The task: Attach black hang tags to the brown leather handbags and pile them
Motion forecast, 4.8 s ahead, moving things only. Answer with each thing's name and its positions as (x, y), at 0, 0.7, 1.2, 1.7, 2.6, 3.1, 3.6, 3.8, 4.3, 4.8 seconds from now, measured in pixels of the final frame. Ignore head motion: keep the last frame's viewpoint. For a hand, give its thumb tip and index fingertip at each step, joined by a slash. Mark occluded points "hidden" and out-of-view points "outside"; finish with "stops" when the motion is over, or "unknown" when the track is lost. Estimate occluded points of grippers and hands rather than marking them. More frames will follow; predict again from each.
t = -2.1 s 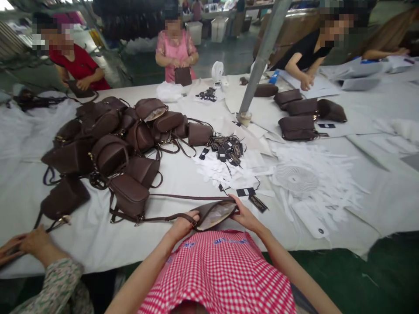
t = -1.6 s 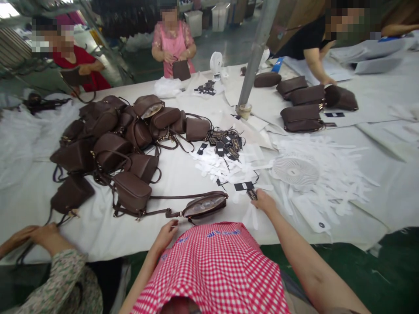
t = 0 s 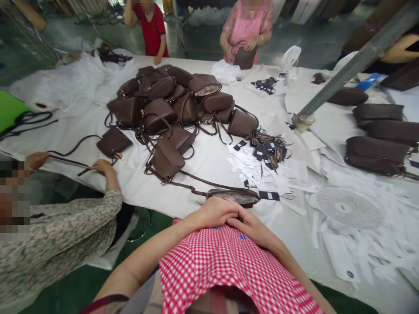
brown leather handbag: (233, 198) (231, 203) (232, 204) (230, 202) (229, 198) (220, 202) (222, 202) (225, 204) (227, 204) (219, 203)
black hang tag: (243, 214) (226, 216) hidden hidden hidden hidden hidden (232, 207) (233, 203) hidden
left hand: (236, 216)/(239, 222) (183, 194)/(185, 192) (153, 147)/(156, 150) (185, 217)/(189, 214) (204, 217)/(207, 212) (203, 195)/(203, 195) (207, 199)/(205, 193) (207, 200)/(207, 193) (209, 199)/(210, 198) (195, 193)/(196, 195)
right hand: (228, 217)/(221, 206) (239, 212)/(231, 202) (239, 208)/(233, 200) (240, 204)/(237, 196) (237, 196)/(233, 192) (220, 196)/(217, 200) (210, 187)/(213, 189) (209, 190)/(212, 190) (207, 191)/(210, 191) (202, 192)/(199, 193)

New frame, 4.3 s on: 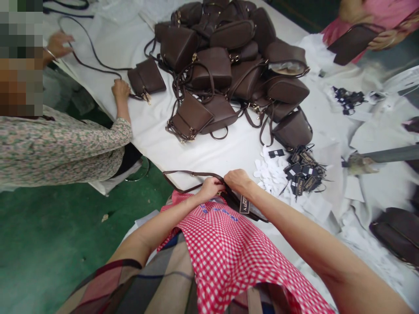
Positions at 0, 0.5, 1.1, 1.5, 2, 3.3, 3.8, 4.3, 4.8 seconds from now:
brown leather handbag: (240, 202) (236, 200) (237, 200) (240, 201) (242, 202) (244, 205) (248, 206) stops
black hang tag: (245, 204) hidden hidden hidden hidden (230, 195) (241, 178) (224, 175) (222, 182)
left hand: (224, 188)/(226, 189) (217, 178)/(217, 180) (220, 177)/(217, 176) (220, 178)/(219, 176) (220, 178)/(220, 177) (218, 181)/(216, 178) (212, 177)/(212, 176) (212, 174)/(210, 175) (214, 178)/(214, 180)
right hand: (228, 181)/(228, 182) (223, 180)/(219, 179) (221, 177)/(219, 179) (221, 177)/(219, 179) (222, 177)/(220, 180) (232, 191)/(224, 185) (229, 179)/(225, 176) (220, 174)/(218, 175) (219, 180)/(217, 180)

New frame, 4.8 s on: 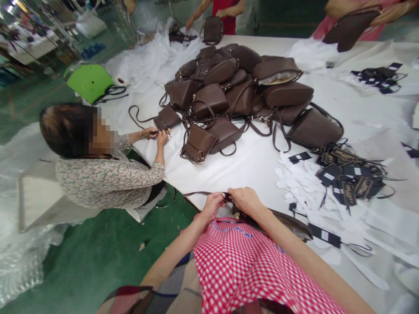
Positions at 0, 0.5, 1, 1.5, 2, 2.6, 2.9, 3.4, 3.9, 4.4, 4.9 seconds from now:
brown leather handbag: (270, 222) (273, 226) (277, 226) (271, 221) (263, 214) (267, 217) (273, 226) (298, 265) (293, 245) (274, 226) (270, 223)
black hang tag: (227, 197) (228, 202) (233, 208) (209, 214) (217, 211) (229, 206) stops
left hand: (225, 195)/(227, 197) (227, 196)/(227, 200) (227, 206)/(226, 211) (200, 212)/(196, 216) (218, 176)/(221, 179) (190, 117)/(193, 124) (190, 98)/(196, 99) outside/(401, 76) (274, 197)/(278, 190) (266, 179)/(265, 176) (251, 166)/(251, 159)
right hand: (232, 196)/(231, 196) (231, 202)/(232, 203) (236, 204)/(236, 200) (261, 217)/(262, 214) (257, 213)/(254, 208) (258, 208)/(257, 203) (254, 205)/(254, 197) (288, 117)/(279, 138) (356, 122)/(349, 85) outside (310, 232)/(315, 232)

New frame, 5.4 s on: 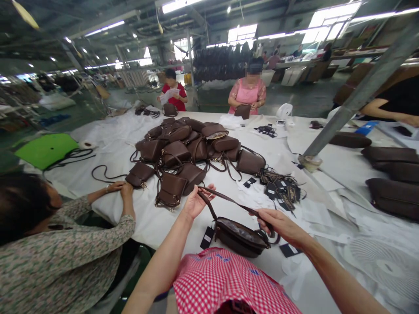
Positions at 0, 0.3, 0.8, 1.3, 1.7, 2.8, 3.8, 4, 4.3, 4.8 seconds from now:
brown leather handbag: (240, 237) (241, 237) (240, 234) (236, 229) (236, 230) (235, 231) (236, 231) (236, 232) (238, 229) (242, 228)
left hand: (200, 184)/(203, 191) (205, 184)/(208, 190) (199, 181)/(202, 188) (218, 180)/(212, 184) (221, 196)/(219, 196) (224, 183)/(217, 186) (234, 212)/(236, 200) (232, 212)/(241, 198) (232, 211)/(241, 204) (237, 203)/(232, 205)
right hand: (255, 213)/(252, 220) (248, 209)/(237, 219) (241, 203)/(237, 205) (258, 206)/(254, 207) (241, 197)/(244, 199) (242, 210)/(246, 211) (241, 207)/(231, 189) (239, 203)/(229, 191) (241, 203)/(239, 204) (293, 219)/(295, 228)

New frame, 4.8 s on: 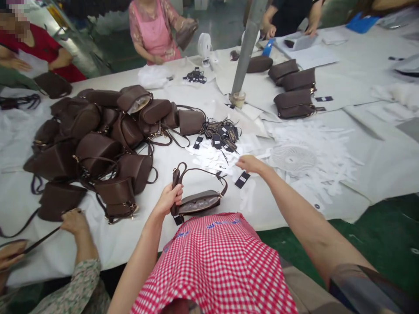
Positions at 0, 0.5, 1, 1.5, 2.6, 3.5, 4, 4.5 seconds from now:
brown leather handbag: (198, 204) (204, 198) (201, 201) (194, 212) (197, 212) (194, 185) (193, 195) (193, 206)
white paper strip: hidden (251, 198) (241, 189) (201, 198) (202, 203) hidden hidden (189, 199)
left hand: (184, 184)/(183, 187) (191, 180)/(188, 182) (187, 183)/(186, 185) (184, 187)/(184, 189) (191, 197)/(183, 177) unknown
right hand: (235, 165)/(239, 171) (251, 188)/(251, 190) (243, 179)/(241, 180) (194, 195)/(190, 193) (190, 183)/(197, 188) (186, 199)/(191, 193) unknown

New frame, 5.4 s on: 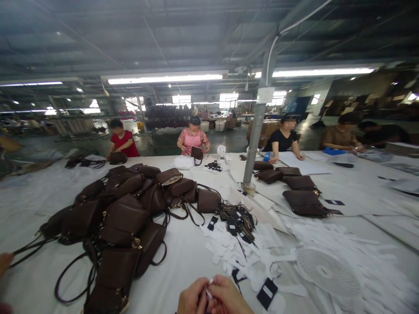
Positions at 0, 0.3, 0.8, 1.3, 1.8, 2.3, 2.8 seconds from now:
white paper strip: (209, 291) (210, 292) (209, 297) (212, 292) (204, 274) (209, 262) (211, 269)
right hand: (204, 284)/(207, 288) (207, 285)/(206, 278) (208, 285)/(209, 292) (206, 272)/(208, 280) (199, 263)/(200, 269) (213, 290)/(215, 287) (212, 301)/(216, 300)

